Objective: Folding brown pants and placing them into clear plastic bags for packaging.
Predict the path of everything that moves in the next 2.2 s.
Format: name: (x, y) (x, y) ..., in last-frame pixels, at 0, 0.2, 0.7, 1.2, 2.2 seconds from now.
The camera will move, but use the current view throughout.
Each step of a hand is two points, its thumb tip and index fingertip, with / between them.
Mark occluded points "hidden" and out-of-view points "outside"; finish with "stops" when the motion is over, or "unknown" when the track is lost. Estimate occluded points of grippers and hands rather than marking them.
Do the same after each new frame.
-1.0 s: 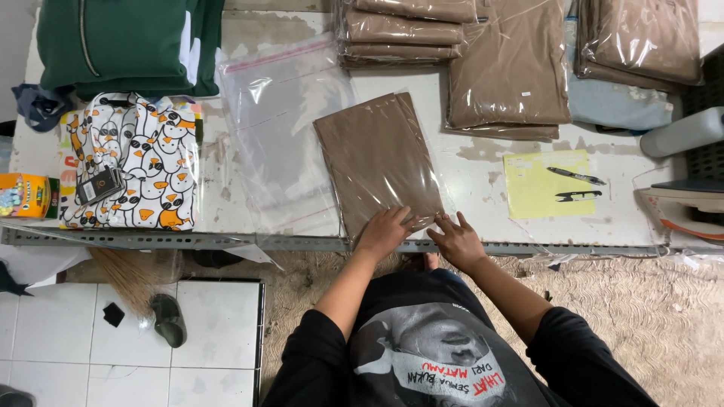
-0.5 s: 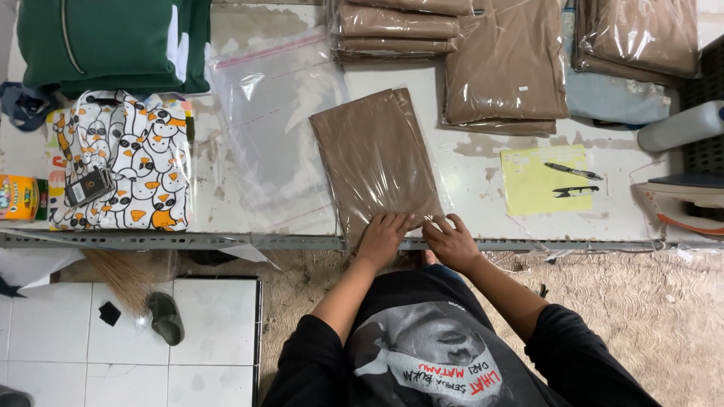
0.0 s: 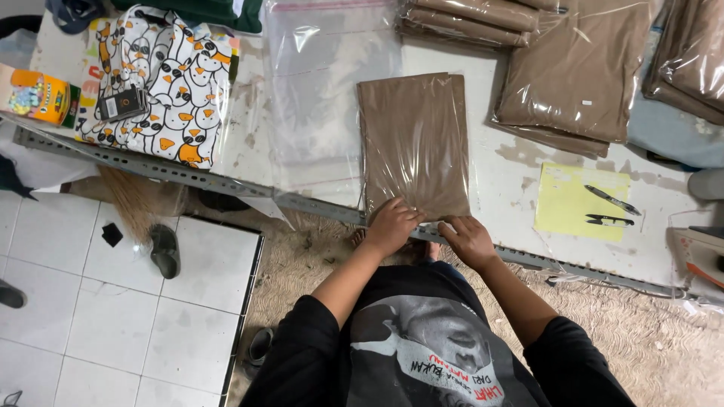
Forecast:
right hand: (440, 230)/(438, 224) (430, 233)/(424, 226) (424, 231)/(425, 230) (428, 222)/(424, 224) (424, 219)/(431, 216)

